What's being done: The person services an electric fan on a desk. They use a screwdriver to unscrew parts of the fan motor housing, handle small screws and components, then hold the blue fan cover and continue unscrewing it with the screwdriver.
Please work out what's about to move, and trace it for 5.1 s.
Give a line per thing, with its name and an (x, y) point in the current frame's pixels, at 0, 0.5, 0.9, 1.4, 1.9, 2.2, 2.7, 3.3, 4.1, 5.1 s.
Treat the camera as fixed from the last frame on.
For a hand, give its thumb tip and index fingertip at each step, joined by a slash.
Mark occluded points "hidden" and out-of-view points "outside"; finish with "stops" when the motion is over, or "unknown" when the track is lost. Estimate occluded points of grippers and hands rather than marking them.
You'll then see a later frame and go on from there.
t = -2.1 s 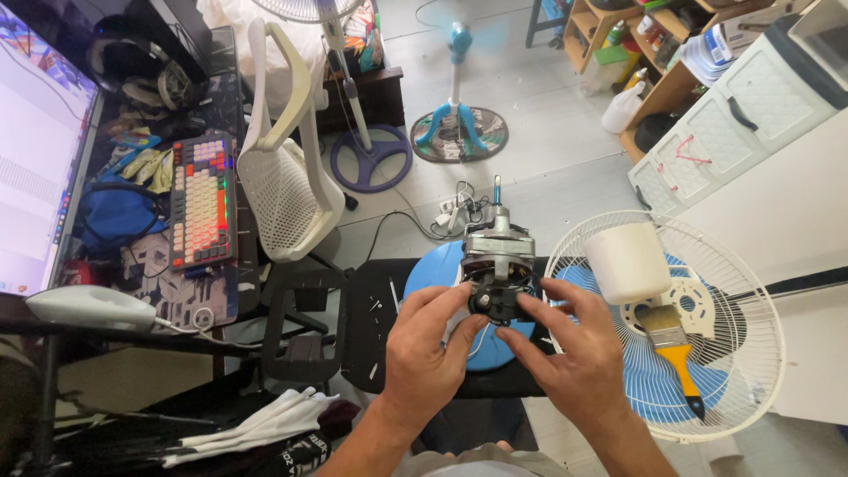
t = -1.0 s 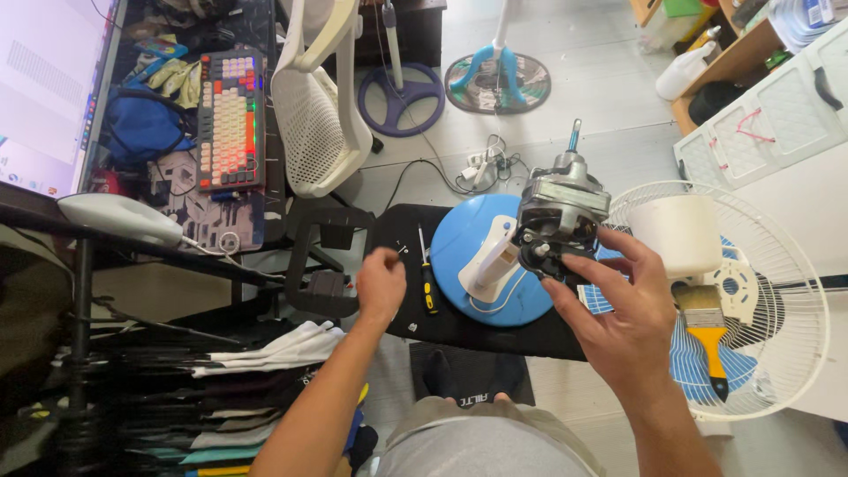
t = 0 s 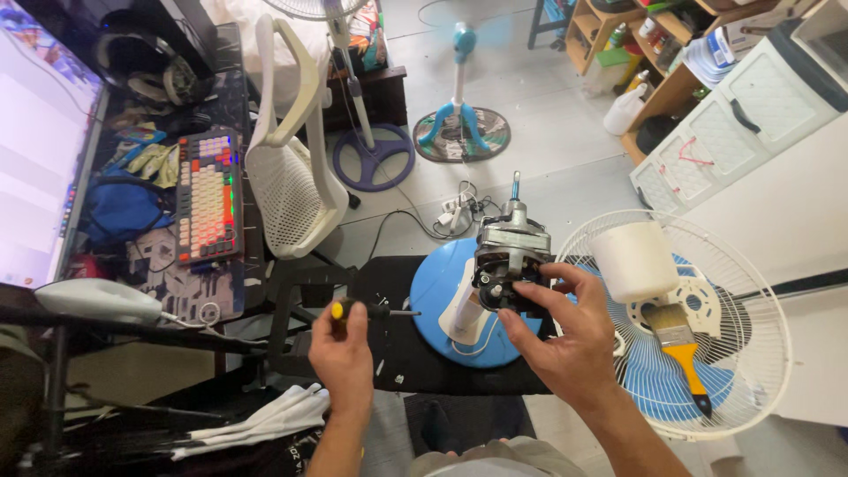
desk fan with blue base and exposed motor: (493, 278) (490, 273) (491, 273) (489, 273) (508, 283) (504, 303) (519, 266) (505, 310) (504, 319) (499, 331)
black and yellow screwdriver: (367, 311) (410, 228) (433, 220) (434, 221) (484, 221) (505, 213) (515, 190) (516, 199) (500, 212) (512, 216)
left hand: (358, 309)/(345, 299) (378, 212)/(375, 174) (405, 191)/(400, 161) (418, 194)/(404, 166) (555, 230)/(482, 197) (582, 226)/(513, 151) (540, 194)/(549, 158) (578, 188)/(563, 140) (566, 210)/(509, 165) (579, 209)/(529, 170)
right hand: (505, 316)/(523, 286) (489, 310)/(506, 281) (486, 315)/(505, 285) (485, 317)/(502, 288) (488, 322)/(503, 292) (482, 316)/(495, 286) (489, 318)/(502, 288) (494, 326)/(519, 298) stops

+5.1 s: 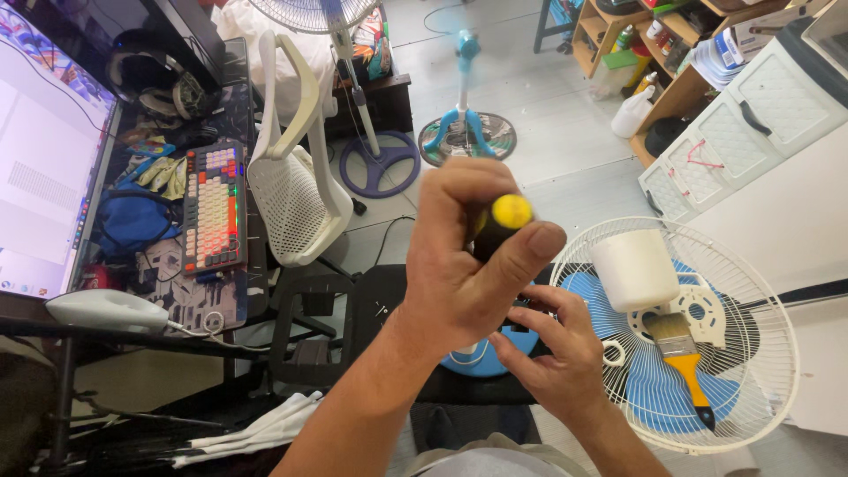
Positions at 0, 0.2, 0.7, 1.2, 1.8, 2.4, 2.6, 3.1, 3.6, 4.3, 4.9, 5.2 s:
desk fan with blue base and exposed motor: (493, 342) (505, 292) (499, 292) (502, 299) (481, 290) stops
black and yellow screwdriver: (501, 229) (513, 222) (483, 204) (483, 214) (369, 291) (630, 380) (602, 381) (563, 360) (564, 371) (570, 396) (607, 337) (600, 330)
small metal screw: hidden hidden hidden hidden hidden (383, 332) (383, 332) (383, 332) (383, 338) (535, 368) hidden hidden
left hand: (558, 225)/(512, 185) (500, 206)/(528, 178) (512, 211)/(488, 184) (507, 213)/(495, 197) (385, 332)/(377, 263) (638, 458)/(668, 457) (569, 437)/(587, 425) (381, 339)/(379, 335) (403, 338)/(404, 332) (540, 388)/(543, 377) (585, 382)/(607, 376) (598, 367)/(614, 358)
right hand: (494, 338)/(511, 310) (492, 338)/(511, 310) (491, 337)/(510, 308) (501, 333)/(519, 308) (491, 346)/(514, 309) (642, 371)/(605, 372) (599, 354)/(587, 352) (542, 336)/(544, 327) (547, 351)/(551, 340) (561, 369)/(551, 363) (613, 317)/(593, 307) (618, 303)/(582, 297)

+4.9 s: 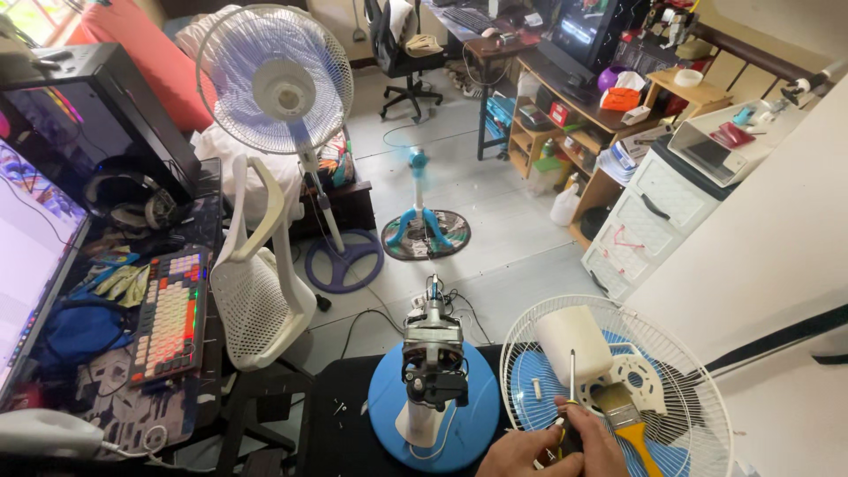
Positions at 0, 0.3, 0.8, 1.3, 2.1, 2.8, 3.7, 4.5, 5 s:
desk fan with blue base and exposed motor: (431, 375) (431, 375) (431, 375) (450, 407) (446, 366) (448, 371) (462, 403) (449, 452) (449, 451)
black and yellow screwdriver: (570, 417) (559, 410) (532, 387) (403, 296) (385, 316) (395, 322) (449, 315) (457, 339) (451, 335)
small metal screw: hidden hidden hidden (470, 387) (436, 409) (430, 406) hidden hidden hidden
left hand: (555, 469)/(575, 460) (560, 449)/(572, 437) (555, 402)/(513, 357) (426, 292)/(373, 264) (411, 314)/(359, 288) (420, 324)/(371, 296) (454, 339)/(441, 281) (500, 339)/(455, 289) (492, 336)/(446, 294)
right hand: (573, 396)/(554, 387) (574, 380)/(541, 377) (553, 378)/(554, 372) (456, 369)/(469, 360) (448, 391)/(456, 376) (453, 396)/(459, 380) (455, 406)/(460, 384) (449, 408)/(454, 379) (448, 412)/(454, 383)

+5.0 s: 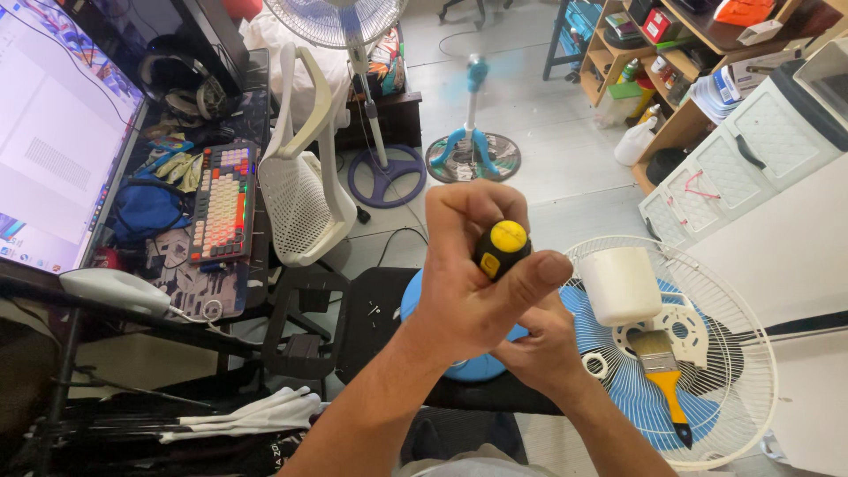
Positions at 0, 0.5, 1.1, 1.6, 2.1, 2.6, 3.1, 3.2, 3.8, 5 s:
desk fan with blue base and exposed motor: (477, 364) (476, 362) (476, 361) (477, 358) (474, 362) (507, 341) (485, 362) (484, 363) (479, 310) (503, 316)
black and yellow screwdriver: (502, 252) (505, 250) (508, 248) (507, 255) (527, 251) (518, 256) (508, 258) (508, 264) (440, 271) (409, 340)
left hand: (550, 258)/(503, 209) (510, 250)/(498, 196) (521, 258)/(506, 191) (493, 243)/(521, 186) (507, 229)/(548, 213) (504, 244)/(528, 238) (498, 246)/(519, 244) (498, 252)/(519, 256) (433, 280)/(456, 219) (425, 359)/(414, 346)
right hand: (478, 330)/(488, 305) (480, 330)/(491, 307) (482, 330)/(492, 306) (484, 329)/(494, 304) (476, 334)/(488, 308) (490, 331)/(506, 295) (483, 327)/(496, 300) (483, 324)/(495, 304) (497, 320)/(507, 287) (525, 365)/(554, 325)

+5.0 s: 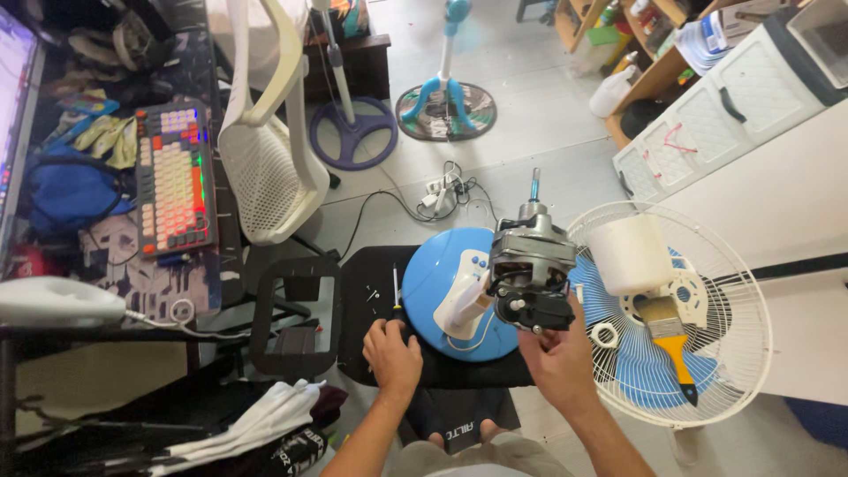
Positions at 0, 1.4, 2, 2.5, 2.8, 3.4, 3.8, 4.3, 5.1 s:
desk fan with blue base and exposed motor: (498, 285) (476, 268) (480, 265) (487, 265) (480, 259) (453, 263) (441, 252) (462, 252) (527, 288)
left hand: (415, 331)/(403, 318) (470, 272)/(464, 241) (457, 313)/(429, 195) (474, 317)/(450, 187) (469, 302)/(435, 234) (473, 283)/(457, 269) (455, 276)/(432, 260) (454, 280)/(437, 258) (510, 286)/(516, 282)
right hand: (523, 333)/(549, 291) (522, 260)/(528, 222) (500, 277)/(523, 201) (516, 277)/(541, 201) (553, 302)/(590, 272) (571, 367)/(607, 346) (525, 347)/(543, 315) (506, 333)/(520, 297) (637, 345)/(671, 337)

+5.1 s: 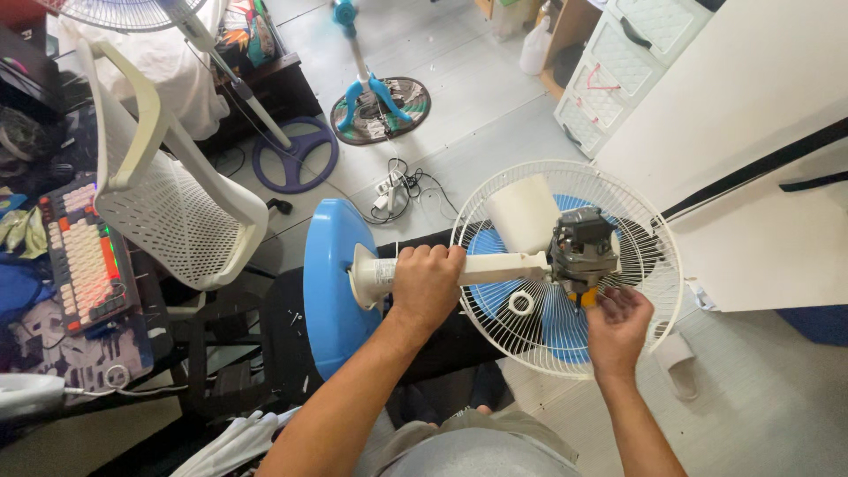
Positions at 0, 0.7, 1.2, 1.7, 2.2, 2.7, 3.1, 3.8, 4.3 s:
desk fan with blue base and exposed motor: (464, 269) (481, 286) (474, 282) (477, 281) (480, 276) (496, 278) (488, 276) (494, 281) (491, 283)
black and yellow screwdriver: (325, 340) (325, 340) (325, 340) (325, 340) (325, 340) (325, 340) (364, 315) (375, 307) (384, 309)
left hand: (448, 271)/(452, 266) (472, 288)/(476, 281) (483, 287)/(481, 273) (428, 316)/(378, 271) (494, 336)/(464, 281) (394, 297)/(388, 287) (391, 321)/(360, 316) (378, 326)/(379, 303) (398, 319)/(394, 294)
right hand: (592, 297)/(625, 280) (553, 294)/(600, 251) (490, 295)/(481, 252) (508, 297)/(499, 263) (485, 280)/(496, 249) (511, 285)/(518, 256) (510, 281)/(514, 252) (516, 283)/(522, 253) (509, 283)/(515, 254)

